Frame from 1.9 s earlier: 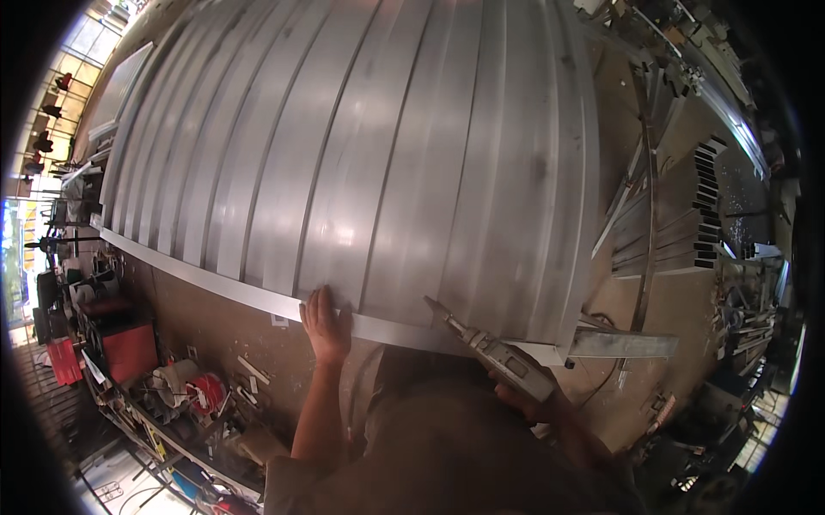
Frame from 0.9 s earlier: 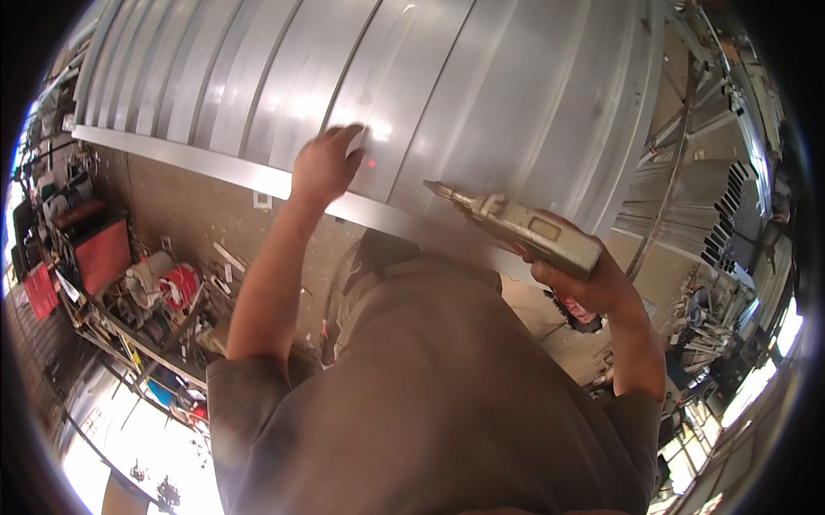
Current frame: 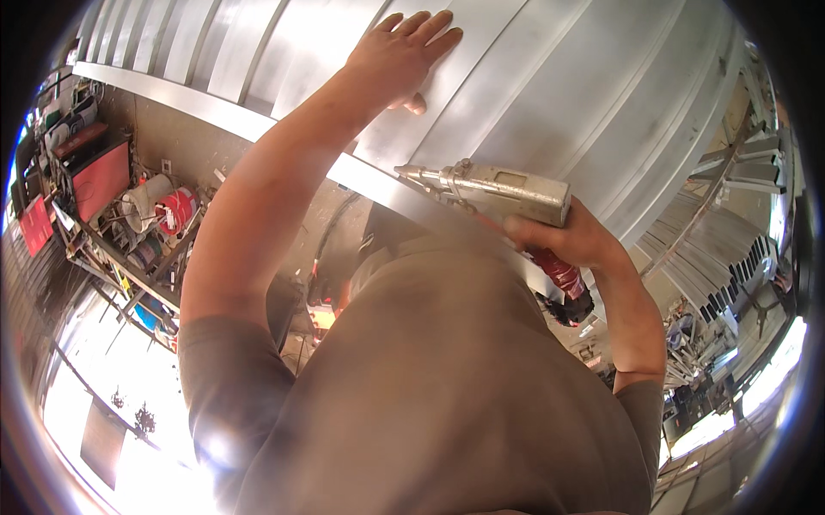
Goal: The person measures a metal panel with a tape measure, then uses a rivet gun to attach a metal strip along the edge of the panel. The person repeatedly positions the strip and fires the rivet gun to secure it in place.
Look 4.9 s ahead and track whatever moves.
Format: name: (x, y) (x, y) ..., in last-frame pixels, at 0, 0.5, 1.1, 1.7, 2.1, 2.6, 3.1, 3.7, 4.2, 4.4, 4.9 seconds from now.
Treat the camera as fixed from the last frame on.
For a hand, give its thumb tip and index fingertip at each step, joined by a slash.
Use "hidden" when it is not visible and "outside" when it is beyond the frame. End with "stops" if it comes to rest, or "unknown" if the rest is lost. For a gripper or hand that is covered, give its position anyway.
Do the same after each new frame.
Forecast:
silver welding gun with red-taped handle: (511, 196) (482, 163) (469, 161) (623, 168) (623, 157) (598, 140) (598, 111) (597, 153) stops
left hand: (411, 97)/(456, 32) (423, 101)/(459, 29) (425, 107)/(458, 32) (412, 96)/(456, 31) (382, 160)/(366, 114) (389, 306)/(376, 295) (412, 307)/(405, 300) (375, 312)/(377, 305) (352, 310)/(354, 305) (326, 307)/(323, 300) (227, 274)/(229, 270)
right hand: (508, 227)/(491, 191) (476, 195)/(465, 172) (470, 191)/(456, 165) (615, 192)/(599, 180) (626, 163)/(608, 160) (609, 164)/(605, 149) (608, 143)/(624, 127) (440, 240)/(448, 233) (496, 225)/(505, 225) (449, 192)/(462, 193) (327, 143)/(343, 139)

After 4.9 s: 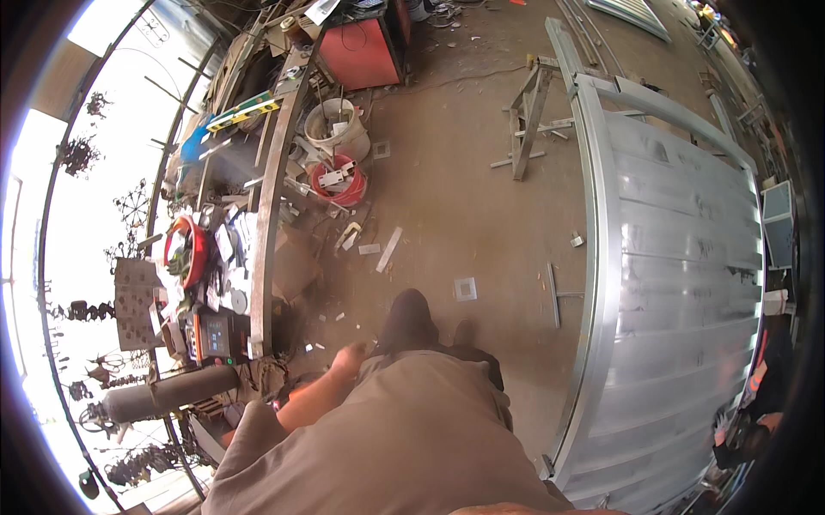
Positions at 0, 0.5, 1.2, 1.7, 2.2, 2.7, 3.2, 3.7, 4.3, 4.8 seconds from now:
green tape measure: hidden (291, 80) (342, 83) (451, 286) (447, 463) outside outside outside outside outside
left hand: (364, 356)/(362, 349) (305, 85)/(289, 84) (343, 90)/(346, 83) (418, 279)/(453, 273) (460, 464)/(468, 461) (544, 508)/(545, 503) (548, 512)/(559, 507) (551, 507)/(563, 503) (558, 492)/(569, 485) (552, 503)/(566, 496)
right hand: (539, 422)/(540, 425) (469, 326)/(474, 335) (414, 260)/(424, 271) (431, 285)/(468, 291) (443, 456)/(461, 458) outside outside outside outside outside

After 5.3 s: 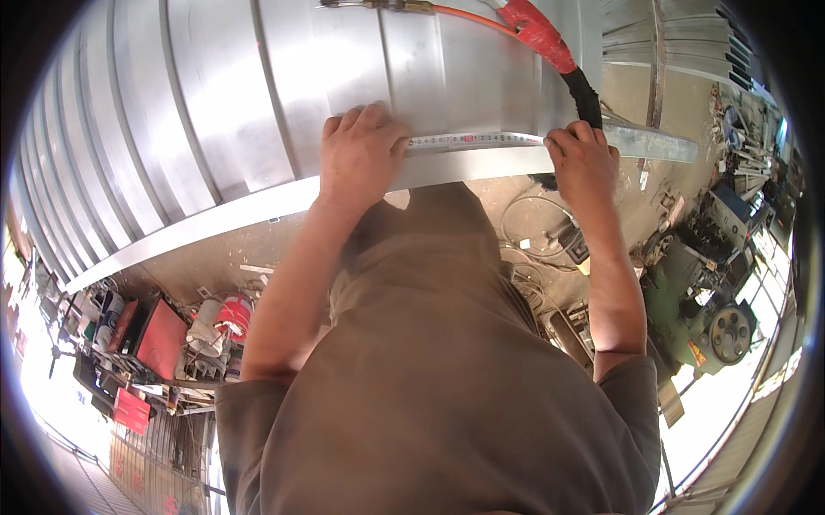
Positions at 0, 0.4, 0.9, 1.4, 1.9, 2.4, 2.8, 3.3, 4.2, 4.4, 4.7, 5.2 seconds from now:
green tape measure: (559, 142) (556, 141) (556, 141) (539, 137) (469, 119) (468, 120) (469, 120) (469, 121) stops
left hand: (398, 140)/(400, 137) (398, 139)/(395, 139) (401, 140)/(398, 134) (295, 143)/(285, 126) (267, 168)/(233, 151) stops
right hand: (553, 143)/(555, 141) (553, 143)/(553, 143) (551, 142)/(553, 143) (528, 137)/(530, 130) (459, 120)/(464, 116) (459, 120)/(465, 117) (459, 120)/(464, 117) (457, 123)/(465, 117) (458, 123)/(466, 118) (458, 123)/(467, 118) (459, 123)/(466, 119) (470, 125)/(475, 122)

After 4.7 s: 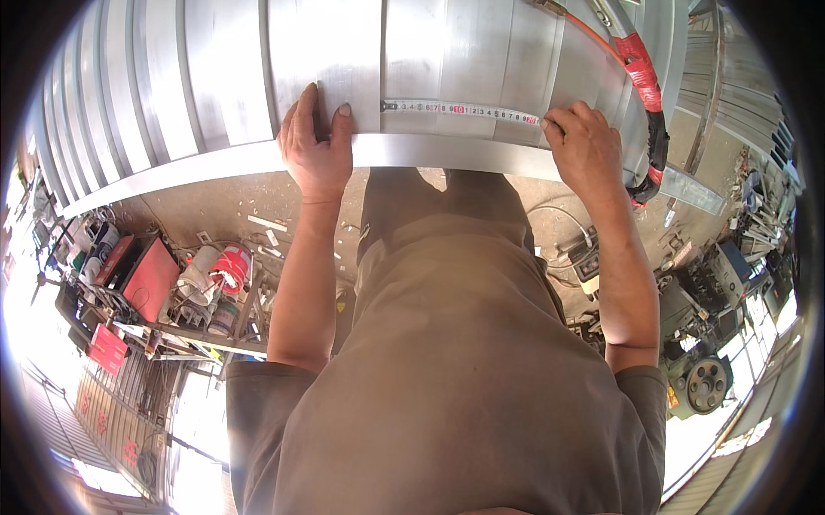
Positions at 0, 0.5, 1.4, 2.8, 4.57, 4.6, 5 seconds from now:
green tape measure: (558, 126) (560, 130) (629, 163) (559, 124) stops
left hand: (345, 110)/(313, 87) (343, 110)/(312, 88) (340, 110)/(310, 91) (355, 113)/(319, 87) (389, 123)/(333, 87) stops
right hand: (550, 124)/(553, 122) (559, 129)/(561, 127) (621, 159)/(623, 158) (551, 125)/(553, 120) stops

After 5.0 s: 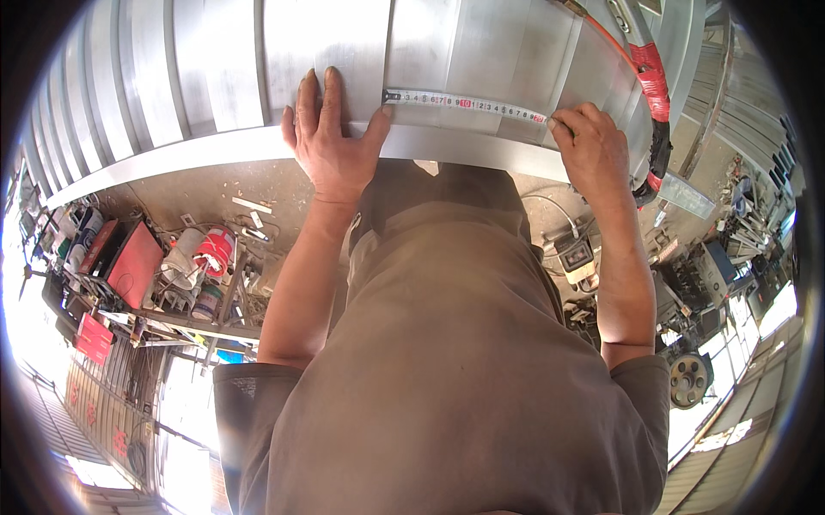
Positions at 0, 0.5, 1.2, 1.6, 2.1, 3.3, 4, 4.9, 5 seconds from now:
silver welding gun with red-taped handle: (628, 13) (628, 13) (628, 13) (628, 13) (628, 13) (677, 28) (555, 66) (444, 60) (445, 60)
green tape measure: (563, 126) (564, 125) (576, 125) (559, 112) (503, 71) (533, 90) (533, 90) hidden hidden
left hand: (389, 111)/(331, 71) (388, 112)/(336, 71) (343, 103)/(337, 72) (362, 77)/(372, 4) (358, 46)/outside (350, 60)/outside (352, 62)/outside unknown
right hand: (555, 124)/(559, 120) (556, 125)/(559, 120) (568, 121)/(573, 116) (547, 103)/(557, 95) (509, 70)/(519, 56) (683, 107)/(679, 74) (588, 115)/(557, 84) (451, 94)/(438, 82) (452, 98)/(437, 83)

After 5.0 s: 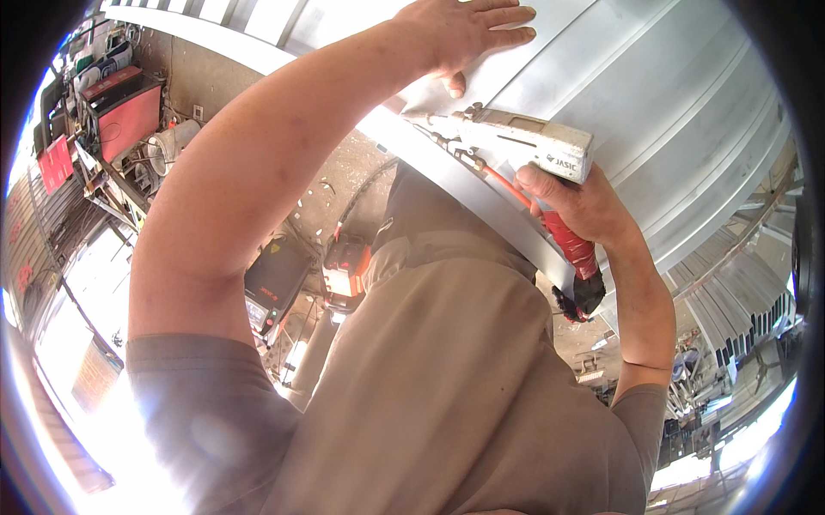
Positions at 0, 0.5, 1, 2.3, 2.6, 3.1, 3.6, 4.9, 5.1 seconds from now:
silver welding gun with red-taped handle: (531, 142) (528, 144) (531, 147) (544, 161) (548, 163) (554, 169) (558, 175) (567, 191) (581, 205)
right hand: (521, 173)/(512, 151) (517, 177)/(509, 147) (521, 179)/(512, 154) (535, 193)/(527, 170) (538, 193)/(529, 169) (538, 203)/(537, 178) (544, 207)/(542, 187) (556, 225)/(549, 194) (573, 233)/(570, 210)

